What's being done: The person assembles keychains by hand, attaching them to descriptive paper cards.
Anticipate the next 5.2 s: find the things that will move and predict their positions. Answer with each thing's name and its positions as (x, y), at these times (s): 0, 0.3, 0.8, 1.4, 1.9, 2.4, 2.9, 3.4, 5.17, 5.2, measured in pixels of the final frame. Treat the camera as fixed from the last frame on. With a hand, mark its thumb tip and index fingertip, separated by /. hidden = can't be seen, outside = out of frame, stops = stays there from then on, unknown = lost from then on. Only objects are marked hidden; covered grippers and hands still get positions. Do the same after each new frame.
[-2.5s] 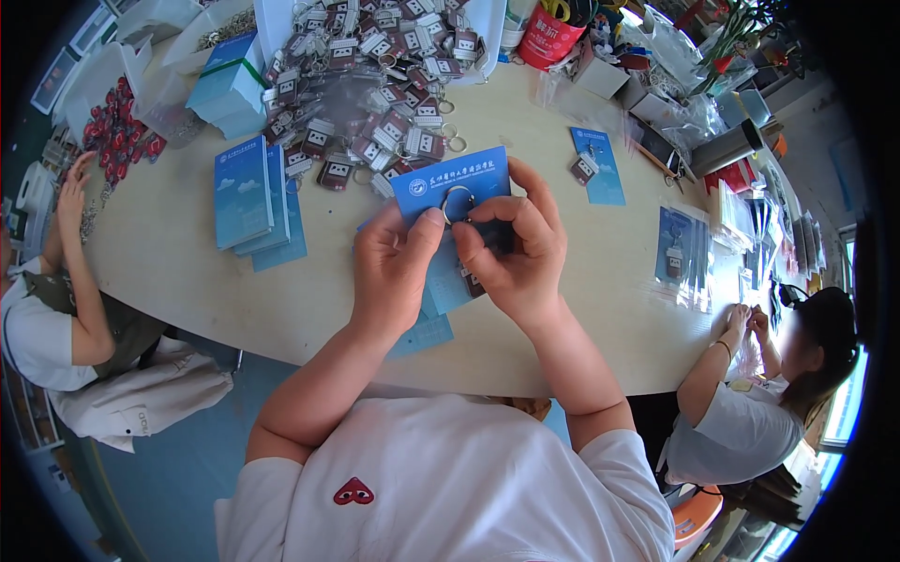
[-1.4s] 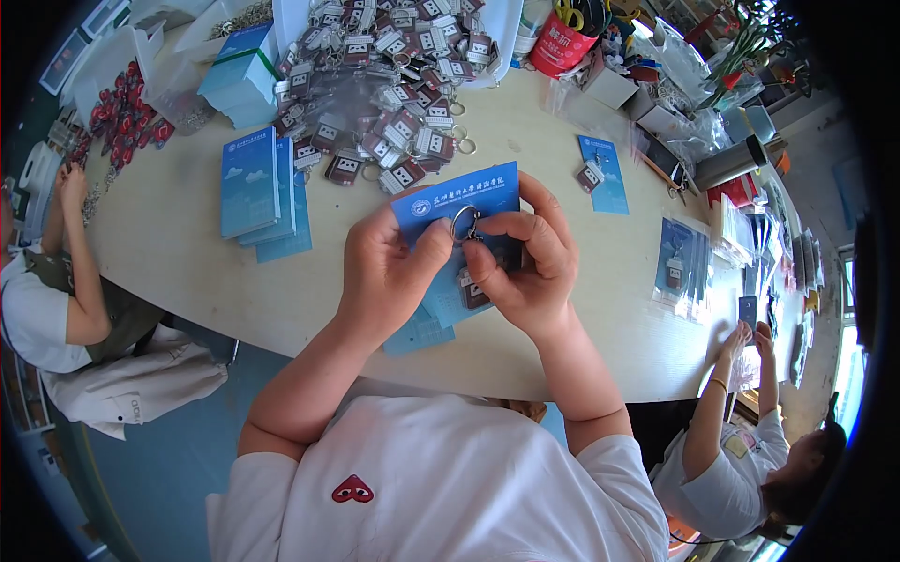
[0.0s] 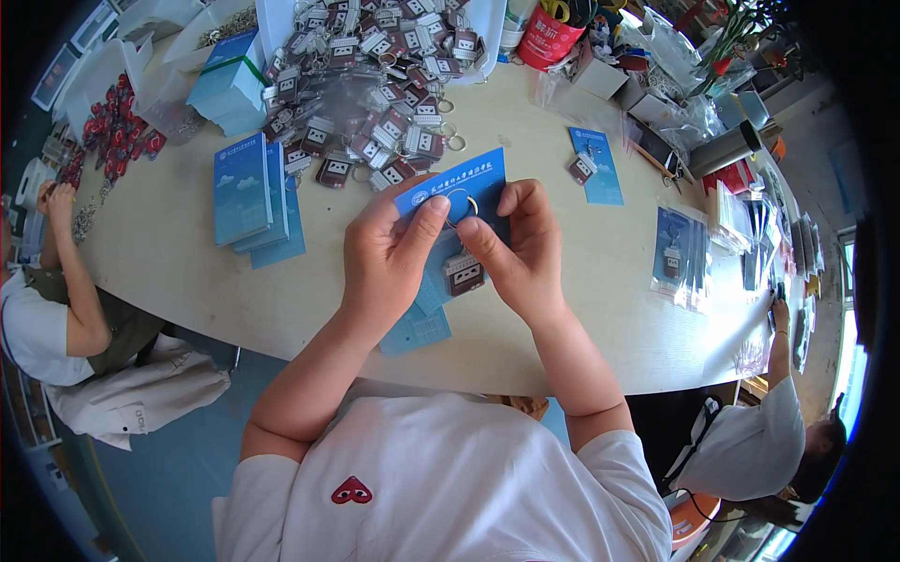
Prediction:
blue paper card: (453, 222) (564, 202) (593, 191) (593, 191) (593, 191) (593, 191) (593, 191) hidden hidden hidden
brown and white keychain: (464, 273) (553, 234) (597, 215) stops
blue paper card: hidden (423, 247) (410, 242) (399, 224) (417, 232) (421, 227) (430, 214) (586, 173) (593, 164) (593, 164)
brown and white keychain: hidden hidden hidden (462, 194) (450, 250) (463, 226) (472, 226) hidden (606, 185) (606, 185)
blue paper card: hidden hidden hidden hidden hidden hidden hidden (402, 286) (414, 247) (414, 247)
brown and white keychain: hidden hidden hidden (482, 214) hidden hidden hidden (508, 261) hidden hidden
left hand: (437, 198)/(443, 182) (398, 226)/(371, 195) (382, 233)/(364, 207) (394, 189)/(397, 183) (418, 194)/(423, 186) (408, 182)/(411, 171) (389, 170)/(388, 158) (385, 270)/(354, 224) (402, 183)/(395, 187) (404, 182)/(396, 186)
right hand: (463, 226)/(498, 217) (571, 182)/(587, 181) (467, 141)/(471, 133) (500, 145)/(499, 147) (442, 193)/(447, 183) (430, 216)/(445, 191) (441, 222)/(455, 219) (587, 163)/(599, 167) (428, 214)/(432, 207) (429, 213)/(433, 206)

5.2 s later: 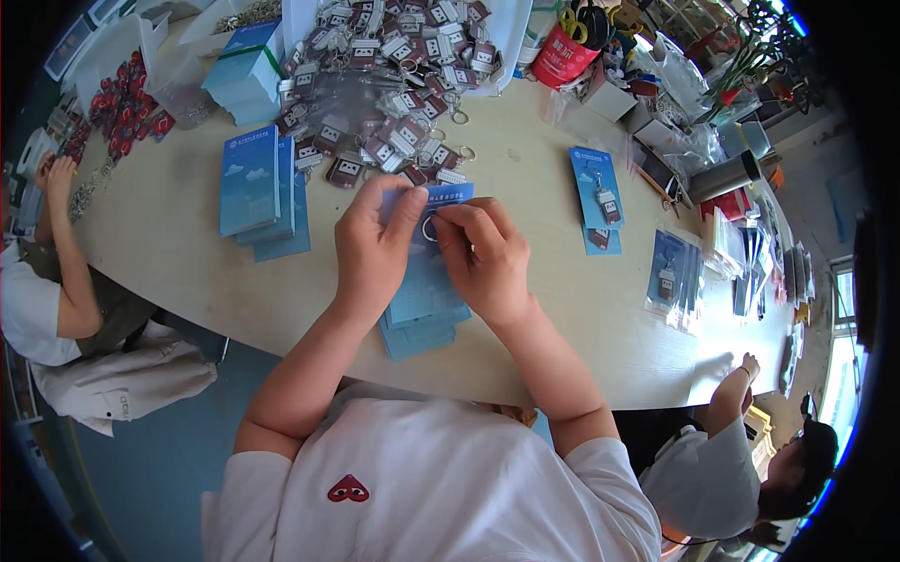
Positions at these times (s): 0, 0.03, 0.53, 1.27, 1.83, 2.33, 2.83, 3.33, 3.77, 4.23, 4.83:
blue paper card: (427, 253) (428, 253) (439, 255) (456, 236) (580, 196) stops
brown and white keychain: hidden hidden (476, 258) (472, 284) (568, 204) stops
blue paper card: hidden hidden hidden hidden (410, 258) (396, 240) (427, 234) (435, 245) (444, 255) (451, 240) (450, 235)
brown and white keychain: hidden hidden hidden hidden (448, 191) (466, 188) (513, 202) (467, 250) (468, 242) (469, 233) (470, 219)
left hand: (417, 190)/(409, 193) (419, 188)/(410, 191) (435, 199)/(427, 195) (425, 199)/(408, 179) (391, 249)/(361, 197) (363, 200)/(366, 197) (404, 185)/(410, 183) (431, 195)/(438, 187) (435, 199)/(435, 186) (426, 190)/(421, 175) (420, 178)/(410, 165)
right hand: (440, 222)/(445, 216) (442, 222)/(447, 215) (446, 226)/(457, 219) (465, 230)/(485, 230) (495, 154)/(494, 141) (496, 151)/(487, 157) (554, 158)/(537, 160) (461, 197)/(464, 185) (457, 209)/(460, 194) (447, 214)/(460, 181) (448, 219)/(461, 206)

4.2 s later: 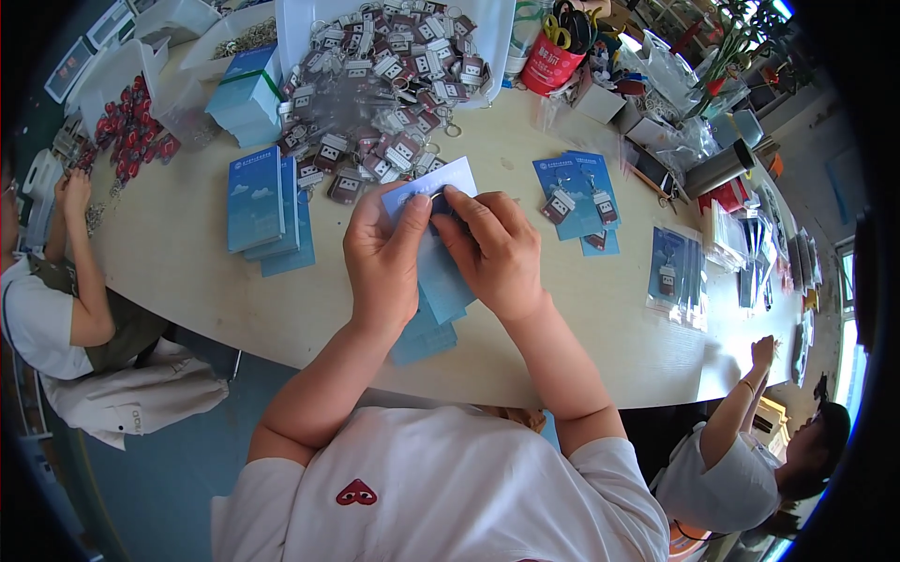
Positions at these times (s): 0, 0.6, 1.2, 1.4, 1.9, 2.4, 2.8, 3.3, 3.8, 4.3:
blue paper card: (440, 242) (439, 238) (556, 207) (572, 193) (570, 197) (570, 197) (570, 197) (570, 197) hidden hidden
brown and white keychain: (461, 237) (460, 223) (526, 229) (558, 211) (558, 212) (558, 212) (558, 212) (558, 212) hidden hidden
blue paper card: hidden hidden (418, 271) (420, 272) (398, 254) (439, 229) (438, 242) (436, 225) (574, 191) (588, 191)
brown and white keychain: hidden hidden hidden hidden (427, 176) (446, 258) (453, 277) (441, 275) (578, 218) (597, 210)
blue paper card: hidden hidden hidden hidden hidden hidden hidden hidden (411, 294) (397, 272)
left hand: (418, 199)/(414, 186) (413, 188)/(403, 176) (405, 260)/(367, 211) (394, 274)/(367, 234) (369, 224)/(375, 219) (422, 207)/(423, 205) (417, 205)/(427, 199) (408, 188)/(417, 191) (407, 325)/(373, 245) (382, 243)/(363, 199)
right hand: (441, 221)/(450, 189) (443, 226)/(454, 213) (555, 199)/(568, 207) (593, 167)/(605, 169) (442, 168)/(446, 166) (435, 220)/(457, 198) (430, 240)/(449, 207) (440, 230)/(457, 223) (570, 170)/(585, 162) (420, 365)/(403, 347)

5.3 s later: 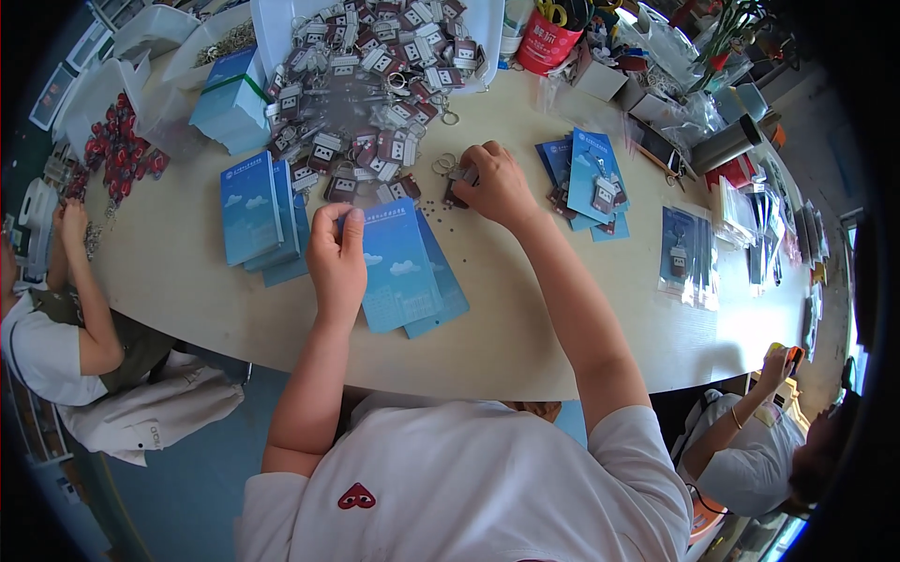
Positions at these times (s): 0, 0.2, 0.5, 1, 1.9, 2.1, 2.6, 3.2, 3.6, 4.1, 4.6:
blue paper card: (392, 264) (390, 251) (391, 241) (422, 243) (449, 241) (445, 243) (455, 253) (479, 216) (566, 174) stops
brown and white keychain: (465, 177) (472, 174) (469, 182) (461, 201) (465, 257) (469, 270) (473, 265) (477, 259) (509, 218) (546, 170) (546, 170)
blue paper card: hidden hidden hidden hidden hidden hidden hidden (417, 259) (398, 247) (398, 243) (433, 239)
brown and white keychain: (457, 192) (463, 194) (465, 192) (465, 192) (465, 192) (465, 192) (465, 192) (465, 192) (465, 192) (478, 192) (455, 259)
left hand: (357, 212)/(352, 212) (355, 188)/(346, 187) (341, 184)/(341, 184) (402, 201)/(381, 183) (418, 191)/(400, 190) (417, 184)/(393, 183) (432, 192)/(402, 181) (419, 190)/(406, 183) (374, 229)/(338, 209) (382, 216)/(366, 199) (413, 212)/(418, 198)
right hand: (465, 184)/(467, 165) (471, 181)/(477, 164) (457, 169)/(460, 164) (457, 205)/(465, 185) (438, 226)/(457, 203) (437, 227)/(461, 217) (446, 232)/(465, 212) (485, 206)/(502, 200) (502, 155)/(509, 150) (477, 167)/(479, 168) (432, 220)/(446, 190)

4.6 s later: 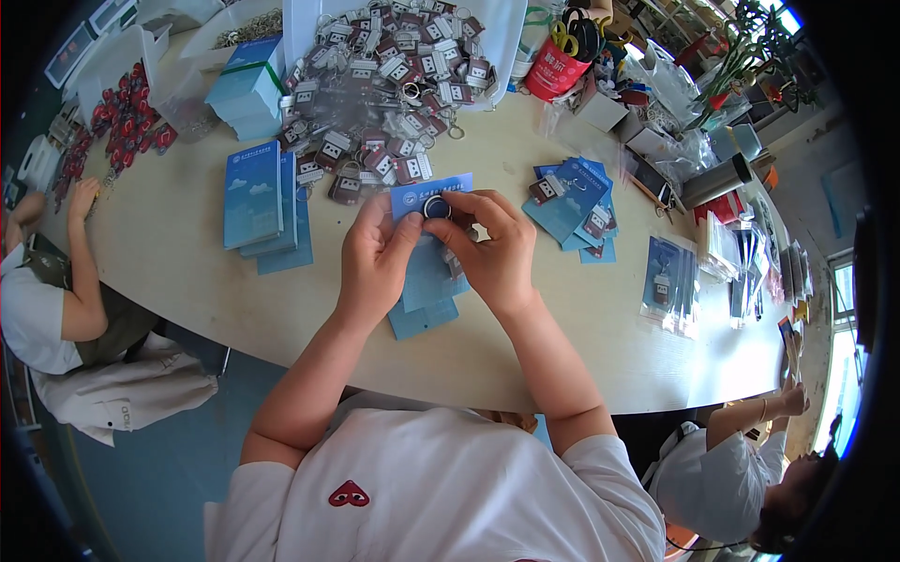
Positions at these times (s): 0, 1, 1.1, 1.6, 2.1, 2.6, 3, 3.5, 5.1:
blue paper card: (432, 242) (441, 229) (435, 229) (446, 240) (519, 172) stops
brown and white keychain: (453, 261) (461, 278) (453, 274) (464, 270) (493, 168) stops
blue paper card: hidden hidden hidden hidden (411, 280) (409, 279) (398, 280) (394, 288) (412, 270)
brown and white keychain: hidden hidden hidden hidden hidden (451, 150) hidden hidden (473, 290)
left hand: (415, 215)/(420, 202) (421, 213)/(422, 198) (413, 209)/(417, 195) (409, 208)/(416, 199) (388, 264)/(363, 235) (389, 273)/(361, 228) (370, 273)/(344, 234) (374, 274)/(358, 253) (399, 253)/(379, 243)
right hand: (431, 224)/(448, 197) (436, 230)/(462, 205) (435, 230)/(458, 206) (454, 236)/(471, 237) (467, 151)/(469, 146) (493, 142)/(491, 148) (421, 282)/(429, 271) (407, 291)/(411, 280) (468, 229)/(465, 237)

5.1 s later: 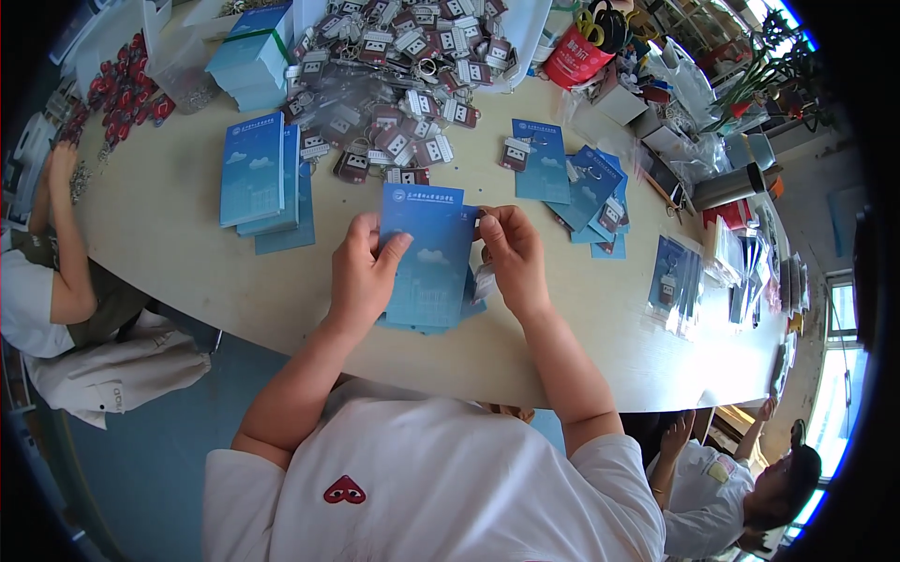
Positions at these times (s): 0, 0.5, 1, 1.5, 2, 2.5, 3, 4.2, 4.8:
blue paper card: (422, 256) (419, 247) (441, 249) (447, 255) (452, 246) (455, 243) (548, 206) (611, 175) (611, 175)
brown and white keychain: (485, 281) (481, 243) (468, 285) (458, 296) (458, 293) (466, 287) (530, 236) (577, 178) (577, 178)
blue paper card: hidden hidden hidden hidden hidden hidden (420, 267) (400, 257) (398, 244)
brown and white keychain: hidden hidden hidden (464, 113) (464, 113) (464, 113) (464, 113) (457, 111) (492, 119)
left hand: (410, 238)/(389, 225) (400, 231)/(397, 210) (426, 231)/(427, 205) (433, 225)/(430, 207) (427, 208)/(428, 196) (440, 213)/(442, 202) (435, 249)/(423, 240) (383, 243)/(354, 239) (377, 226)/(372, 222)
right hand: (484, 217)/(479, 225) (476, 220)/(477, 211) (453, 248)/(452, 227) (465, 259)/(455, 231) (466, 256)/(455, 230) (455, 229)/(483, 221) (553, 189)/(560, 172) (464, 97)/(474, 105) (535, 101)/(527, 101)

